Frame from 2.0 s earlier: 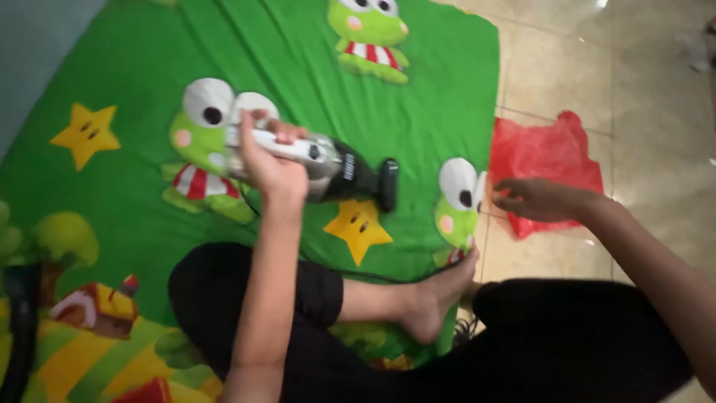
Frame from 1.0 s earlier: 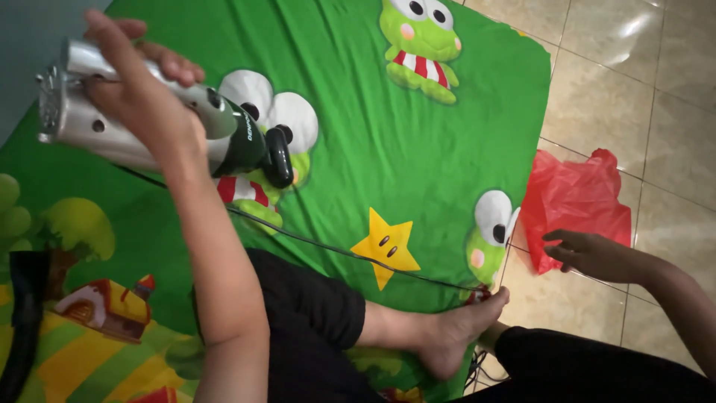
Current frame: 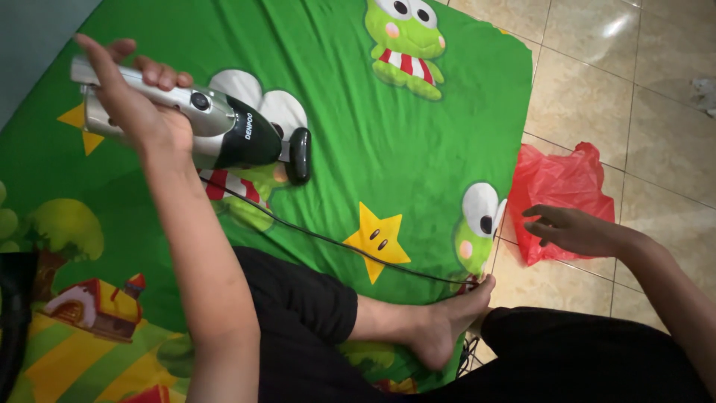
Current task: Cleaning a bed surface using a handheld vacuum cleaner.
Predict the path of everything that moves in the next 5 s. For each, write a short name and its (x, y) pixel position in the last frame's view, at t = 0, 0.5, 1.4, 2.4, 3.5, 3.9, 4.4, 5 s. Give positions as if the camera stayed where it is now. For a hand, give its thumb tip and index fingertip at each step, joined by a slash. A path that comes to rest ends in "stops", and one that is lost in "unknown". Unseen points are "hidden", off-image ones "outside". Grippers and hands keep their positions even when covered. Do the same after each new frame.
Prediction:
silver and black handheld vacuum cleaner: (206, 129) (229, 131) (259, 136) (278, 139) (300, 147) (312, 150) (328, 154) (359, 160)
left hand: (78, 47)/(132, 55) (114, 54)/(160, 62) (165, 62)/(203, 71) (189, 76)/(220, 86) (217, 91)/(243, 101) (236, 93)/(262, 103) (254, 97)/(279, 109) (298, 104)/(316, 114)

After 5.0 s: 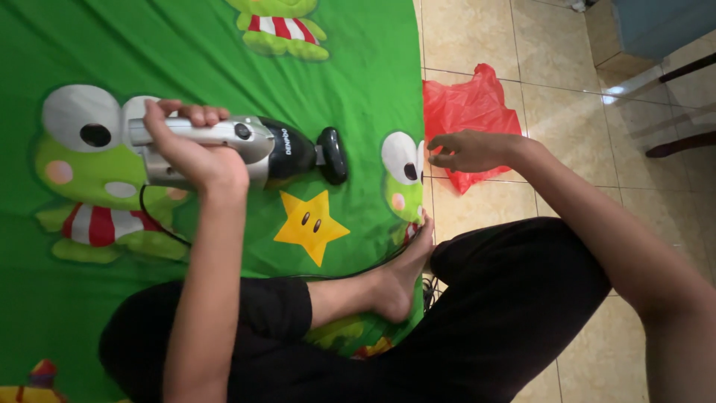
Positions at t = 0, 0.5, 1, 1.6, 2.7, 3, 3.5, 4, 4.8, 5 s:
silver and black handheld vacuum cleaner: (248, 149) (271, 152) (278, 151) (285, 149) (306, 154) (314, 156) (319, 156) (331, 158) (343, 159) (348, 159)
left hand: (145, 103)/(175, 110) (185, 111)/(207, 117) (199, 108)/(218, 114) (210, 109)/(230, 115) (242, 117)/(262, 123) (251, 120)/(271, 124) (256, 125)/(278, 127) (276, 130)/(296, 133) (293, 131)/(314, 133) (296, 130)/(319, 131)

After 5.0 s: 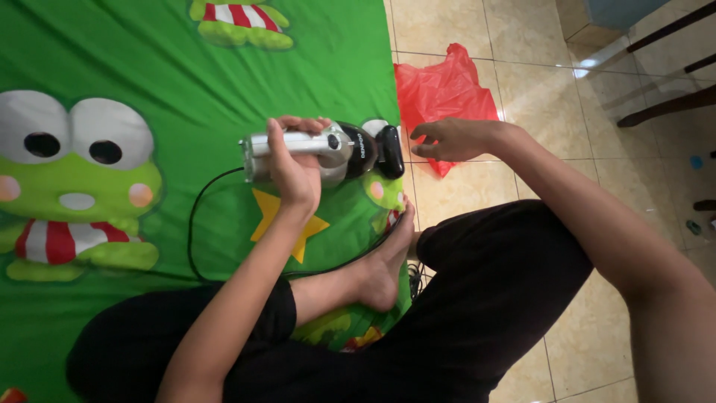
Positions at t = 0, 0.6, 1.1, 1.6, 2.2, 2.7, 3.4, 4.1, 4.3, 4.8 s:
silver and black handheld vacuum cleaner: (327, 152) (44, 178) outside outside (56, 189) (91, 184) (153, 177) (219, 174) (224, 174) (244, 174)
left hand: (270, 124)/(295, 123) outside outside outside outside outside outside/(40, 119) (103, 126)/(134, 126) (110, 126)/(141, 127) (143, 131)/(170, 132)
right hand: (415, 152)/(415, 137) (439, 152)/(431, 137) (436, 154)/(435, 143) (433, 152)/(429, 138) (427, 153)/(425, 140) stops

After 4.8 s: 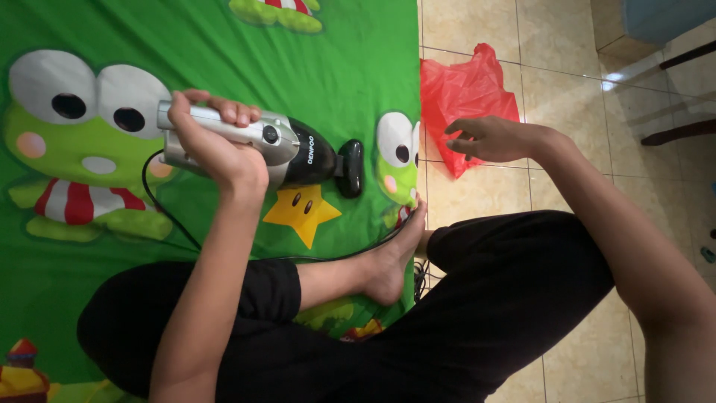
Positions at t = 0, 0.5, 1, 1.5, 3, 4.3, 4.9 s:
silver and black handheld vacuum cleaner: (270, 149) (292, 153) (305, 157) (318, 157) (262, 137) (3, 138) (14, 129)
left hand: (178, 96)/(203, 99) (207, 109)/(232, 110) (227, 117)/(251, 117) (245, 124)/(270, 122) (290, 92)/(304, 47) outside outside
right hand: (449, 146)/(449, 132) (447, 143)/(448, 128) (446, 142)/(447, 127) (445, 143)/(447, 127) (318, 143)/(309, 101) (365, 149)/(357, 121) (362, 164)/(360, 142)

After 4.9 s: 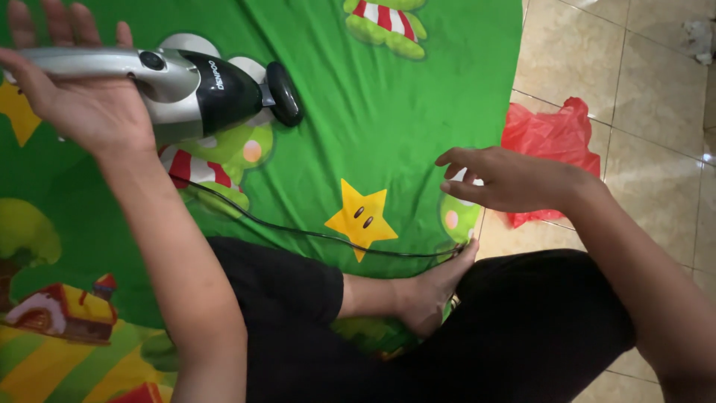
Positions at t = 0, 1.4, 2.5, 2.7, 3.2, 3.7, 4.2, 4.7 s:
silver and black handheld vacuum cleaner: (168, 95) (251, 94) (298, 99) (307, 102) (334, 104) (356, 106) (365, 108) (378, 116)
left hand: outside/(22, 18) (124, 36)/(166, 3) (201, 37)/(240, 15) (211, 39)/(248, 15) (251, 42)/(294, 30) (282, 50)/(325, 34) (313, 55)/(356, 43) (337, 69)/(377, 56)
right hand: (441, 188)/(440, 167) (435, 201)/(445, 191) (435, 197)/(442, 180) (441, 195)/(444, 178) (441, 188)/(450, 172) (431, 123)/(437, 84) (373, 119)/(379, 69) (367, 116)/(372, 72)

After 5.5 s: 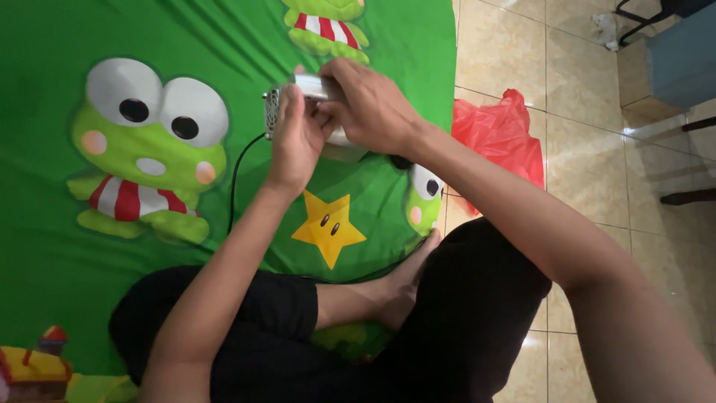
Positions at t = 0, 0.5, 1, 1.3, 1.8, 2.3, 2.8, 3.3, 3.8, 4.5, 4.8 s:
silver and black handheld vacuum cleaner: (342, 123) (354, 115) (373, 129) (392, 134) (418, 128) (287, 222) (258, 229) (235, 204) (215, 179) (207, 95) (228, 68)
left hand: (286, 91)/(309, 66) (323, 107)/(303, 61) (345, 122)/(334, 82) (354, 127)/(353, 96) (296, 94)/(297, 81) (161, 79)/(165, 70) (146, 84)/(154, 73) (146, 89)/(156, 80) (188, 124)/(199, 143) (116, 86)/(165, 72) (137, 81)/(175, 59)
right hand: (329, 110)/(326, 75) (343, 95)/(347, 62) (360, 114)/(369, 84) (395, 122)/(388, 100) (439, 125)/(420, 100) (327, 229)/(316, 225) (277, 258)/(256, 256) (236, 223)/(198, 220) (192, 175)/(169, 159) (195, 68)/(189, 28) (222, 36)/(229, 12)

